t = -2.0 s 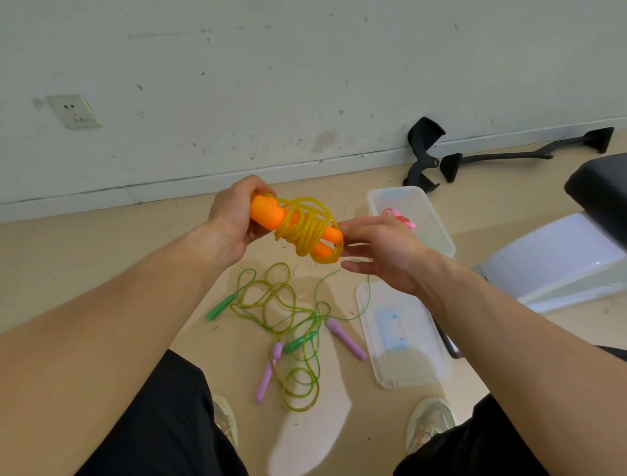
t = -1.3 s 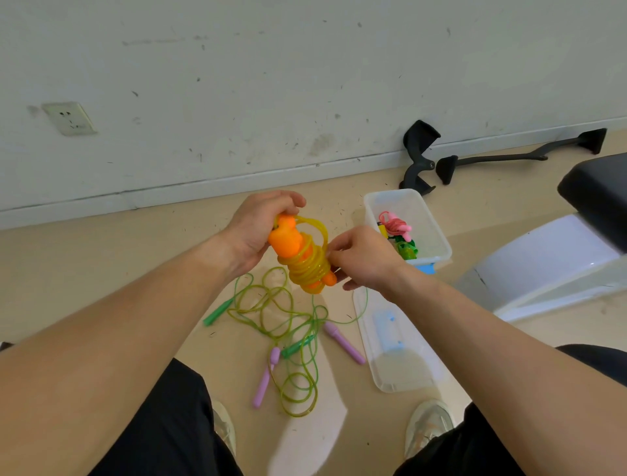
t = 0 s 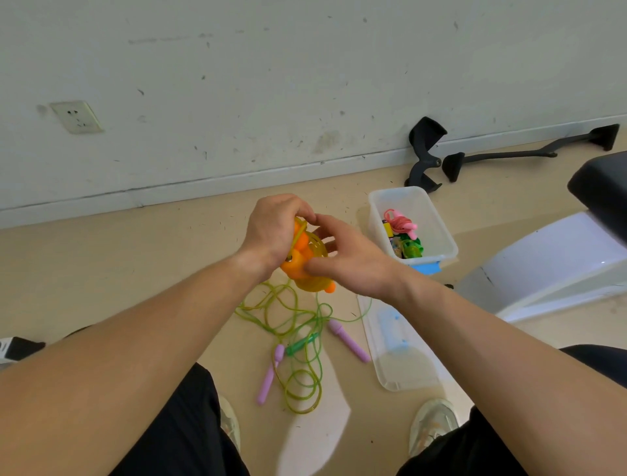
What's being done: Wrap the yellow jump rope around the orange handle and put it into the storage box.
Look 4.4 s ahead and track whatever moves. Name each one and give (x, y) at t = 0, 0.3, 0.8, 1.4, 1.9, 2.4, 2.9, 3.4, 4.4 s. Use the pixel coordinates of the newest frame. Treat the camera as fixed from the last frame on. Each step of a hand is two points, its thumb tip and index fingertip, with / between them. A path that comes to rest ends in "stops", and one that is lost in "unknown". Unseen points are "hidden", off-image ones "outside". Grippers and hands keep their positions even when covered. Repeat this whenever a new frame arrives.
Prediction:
yellow jump rope with orange handles: (307, 259) (316, 259) (326, 273) (336, 284) (341, 285) (355, 283) (364, 275) (388, 236) (406, 232)
left hand: (301, 209)/(314, 221) (323, 208)/(324, 221) (332, 245)/(327, 248) (338, 252)/(331, 250) (345, 248)/(327, 243) (347, 267)/(346, 255) (362, 258)/(352, 243) (374, 217)/(369, 206) (369, 241)/(374, 239)
right hand: (295, 264)/(299, 226) (289, 285)/(304, 233) (306, 300)/(316, 256) (314, 272)/(325, 269) (322, 265)/(336, 270) (330, 276)/(347, 271) (344, 268)/(359, 268) (371, 254)/(383, 231) (400, 237)/(418, 232)

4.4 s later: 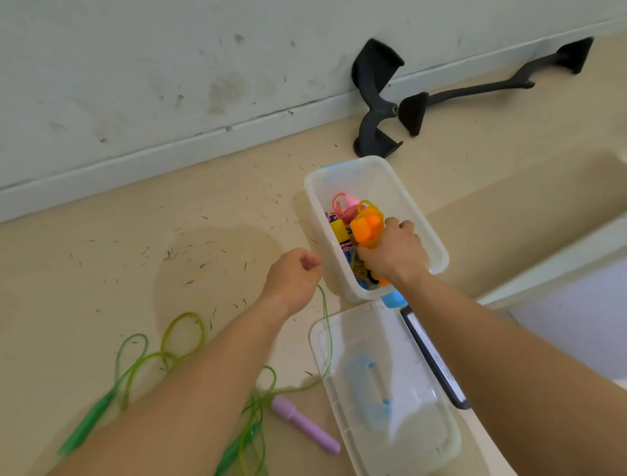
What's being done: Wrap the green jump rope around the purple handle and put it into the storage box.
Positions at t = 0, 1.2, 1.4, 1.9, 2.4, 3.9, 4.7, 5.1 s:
yellow jump rope with orange handles: (369, 236) (381, 264) stops
green jump rope with purple handles: (230, 396) (229, 398) (229, 399) (229, 419) (223, 419) (193, 397) (239, 378) (256, 369)
left hand: (314, 266)/(321, 260) (221, 471)/(228, 466) (222, 466)/(229, 462) outside/(245, 421) outside outside/(35, 469) (112, 475)/(128, 384) outside
right hand: (361, 246)/(387, 231) (280, 417)/(296, 401) (275, 419)/(291, 409) (273, 475)/(282, 463) outside outside outside unknown

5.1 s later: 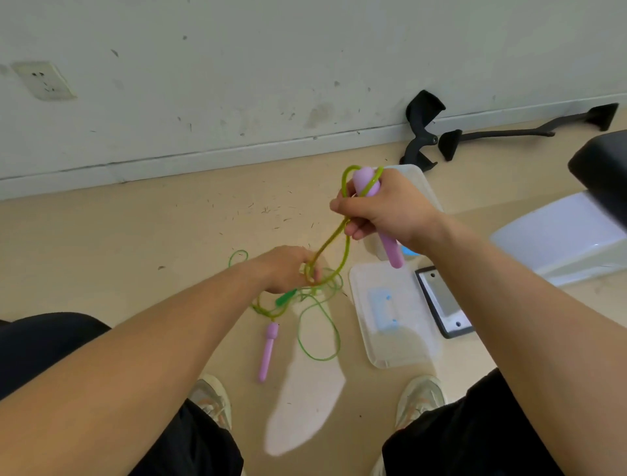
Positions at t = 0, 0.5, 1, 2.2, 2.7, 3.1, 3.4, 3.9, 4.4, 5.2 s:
green jump rope with purple handles: (328, 250) (319, 271) (324, 250) (324, 252) (325, 260) (309, 252) (319, 243) (312, 262) (313, 265) (327, 248)
left hand: (313, 281)/(319, 278) (328, 222)/(329, 229) (320, 257)/(334, 246) (311, 273)/(328, 275) (303, 168)/(309, 176) (318, 191)/(326, 234) (297, 243)/(298, 261) (309, 164)/(315, 198) (312, 196)/(318, 213) (312, 235)/(316, 252)
right hand: (332, 203)/(342, 209) (313, 276)/(332, 264) (322, 197)/(336, 214) (337, 162)/(342, 181) (323, 216)/(318, 237) (324, 188)/(338, 206) (373, 151)/(370, 171) (322, 208)/(330, 223) (331, 193)/(330, 214) (357, 159)/(353, 170)

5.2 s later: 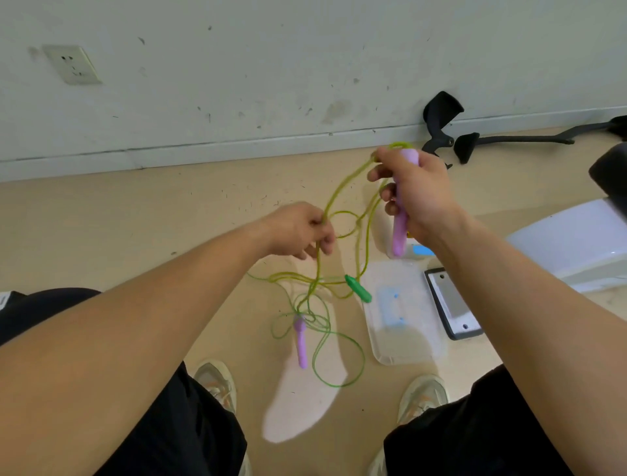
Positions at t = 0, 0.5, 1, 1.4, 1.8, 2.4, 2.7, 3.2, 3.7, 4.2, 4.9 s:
green jump rope with purple handles: (343, 239) (350, 238) (356, 243) (336, 246) (347, 244) (320, 263) (319, 265) (324, 262) (341, 267) (346, 273) (335, 251)
left hand: (329, 226)/(331, 243) (333, 157)/(339, 191) (332, 175)/(342, 189) (306, 156)/(317, 176) (328, 183)/(334, 198) (348, 204)/(338, 226) (347, 225)/(336, 233) (340, 247)/(350, 249) (348, 222)/(362, 244) (360, 239)/(374, 253) (316, 187)/(328, 192)
right hand: (379, 152)/(373, 164) (341, 181)/(352, 200) (357, 182)/(353, 202) (318, 218)/(337, 227) (344, 204)/(330, 214) (328, 236)/(336, 232) (337, 249)/(348, 230) (356, 242)/(371, 247) (369, 211)/(367, 211) (365, 220)/(368, 210) (360, 211)/(349, 230)

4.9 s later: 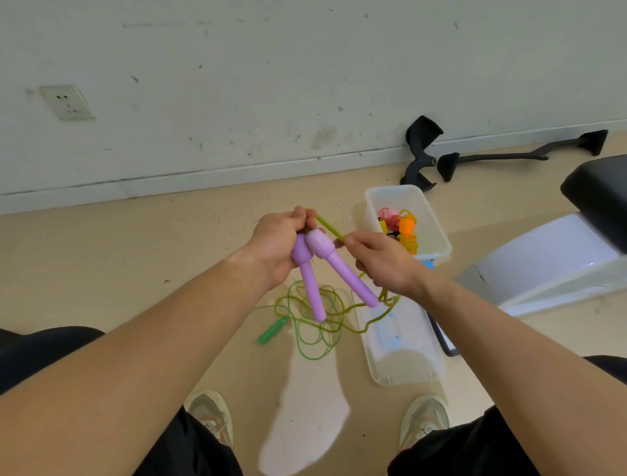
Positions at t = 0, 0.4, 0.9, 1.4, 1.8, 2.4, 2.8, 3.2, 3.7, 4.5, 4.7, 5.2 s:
green jump rope with purple handles: (326, 275) (320, 280) (324, 284) (318, 272) (305, 270) (298, 242) (315, 241) (304, 238) (308, 243) (313, 283) (313, 283) (320, 276)
left hand: (305, 214)/(317, 219) (309, 221)/(321, 223) (329, 240)/(336, 230) (303, 211)/(308, 202) (285, 202)/(283, 191) (254, 170)/(252, 156) (293, 169)/(295, 156) (267, 161)/(269, 145) (280, 177)/(280, 164) (332, 243)/(345, 240) (331, 242)/(344, 240) (338, 239)/(327, 231)
right hand: (348, 235)/(338, 254) (321, 260)/(334, 273) (325, 263)/(336, 282) (340, 250)/(342, 272) (299, 293)/(292, 254) (346, 305)/(344, 315) (307, 289)/(321, 263) (305, 243)/(310, 250) (295, 257)/(287, 275) (345, 269)/(345, 275) (331, 261)/(332, 268) (341, 242)/(346, 247)

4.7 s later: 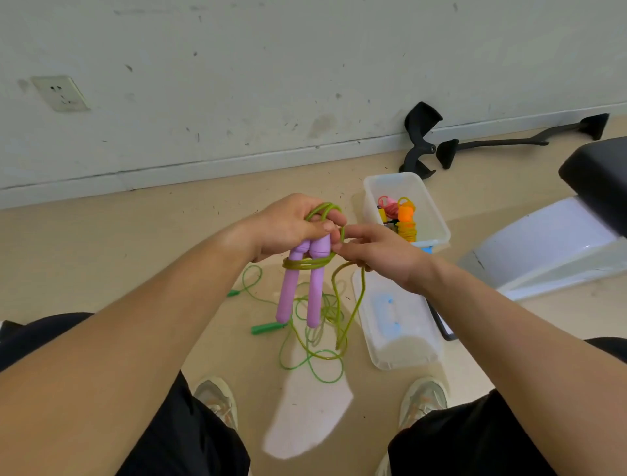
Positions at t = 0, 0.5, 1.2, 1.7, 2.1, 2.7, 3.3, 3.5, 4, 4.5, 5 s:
green jump rope with purple handles: (312, 269) (320, 262) (323, 268) (327, 268) (322, 262) (320, 279) (327, 273) (324, 281) (313, 283) (309, 278) (307, 281)
left hand: (330, 228)/(343, 226) (337, 225)/(326, 218) (335, 244)/(319, 228) (336, 245)/(329, 230) (328, 231)/(322, 225) (329, 249)/(329, 241) (327, 229)/(325, 236) (329, 251)/(322, 253) (305, 267)/(307, 261) (295, 261)/(298, 257) (287, 262)/(294, 258)
right hand: (330, 247)/(332, 254) (340, 229)/(345, 233) (343, 228)/(345, 233) (356, 238)/(358, 230) (342, 239)/(333, 243) (330, 255)/(336, 249) (336, 252)/(341, 259) (332, 261)/(338, 265) (332, 237)/(333, 254) (334, 245)/(339, 251) (346, 243)/(346, 249)

